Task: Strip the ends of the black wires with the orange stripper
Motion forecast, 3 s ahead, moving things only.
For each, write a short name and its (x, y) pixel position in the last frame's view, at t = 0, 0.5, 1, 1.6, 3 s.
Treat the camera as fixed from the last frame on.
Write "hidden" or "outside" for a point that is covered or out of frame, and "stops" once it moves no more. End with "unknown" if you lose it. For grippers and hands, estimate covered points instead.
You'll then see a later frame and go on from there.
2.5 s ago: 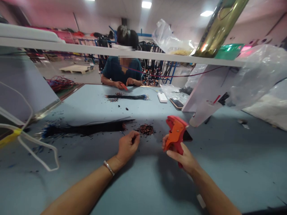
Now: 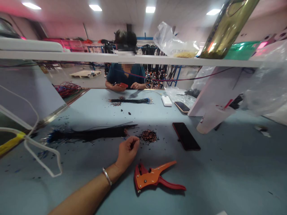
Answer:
orange and red wire stripper: (152, 177) (152, 177) (150, 180) (158, 171) (158, 167)

